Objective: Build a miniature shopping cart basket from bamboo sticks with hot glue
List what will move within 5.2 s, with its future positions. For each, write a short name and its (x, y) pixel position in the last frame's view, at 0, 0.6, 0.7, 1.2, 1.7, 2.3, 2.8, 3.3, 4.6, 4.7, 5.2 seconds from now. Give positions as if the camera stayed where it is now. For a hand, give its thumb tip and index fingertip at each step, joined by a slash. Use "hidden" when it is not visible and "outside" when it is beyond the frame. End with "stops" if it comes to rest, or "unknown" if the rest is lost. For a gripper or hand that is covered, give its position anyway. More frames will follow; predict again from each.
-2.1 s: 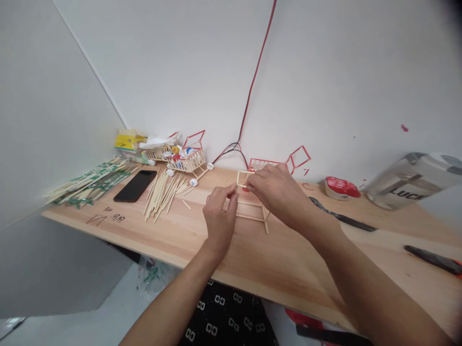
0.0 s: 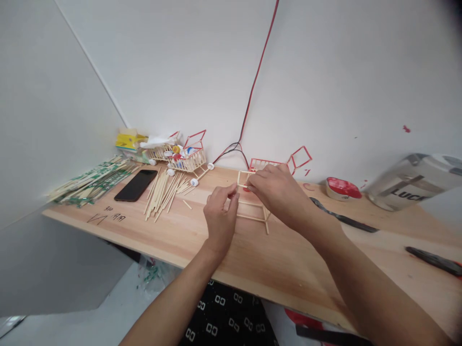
left hand: (237, 195)/(239, 188) (237, 194)/(239, 188) (237, 194)/(239, 188) (236, 195)/(239, 188) (236, 194)/(239, 188) (237, 195)/(239, 188) (236, 194)/(239, 188) (237, 194)/(239, 188) (244, 186)/(246, 179) (244, 187)/(245, 175) (236, 192)/(239, 185)

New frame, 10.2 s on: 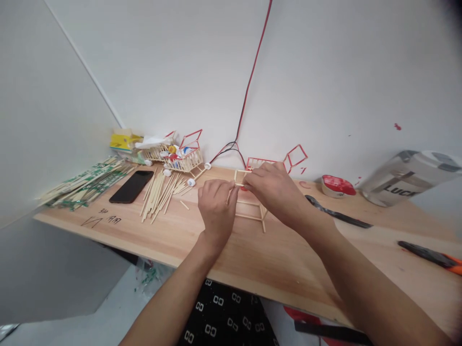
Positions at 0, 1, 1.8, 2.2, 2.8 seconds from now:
short bamboo stick: (247, 186) (246, 185) (254, 187) (254, 187) (261, 186)
left hand: (237, 187)/(236, 187) (239, 183)/(241, 184) (237, 183)/(240, 183) (238, 184)/(241, 182) (258, 186)/(263, 186)
right hand: (247, 185)/(250, 190) (244, 184)/(247, 188) (274, 193)/(270, 185) (273, 190)/(268, 188) (272, 189)/(267, 186)

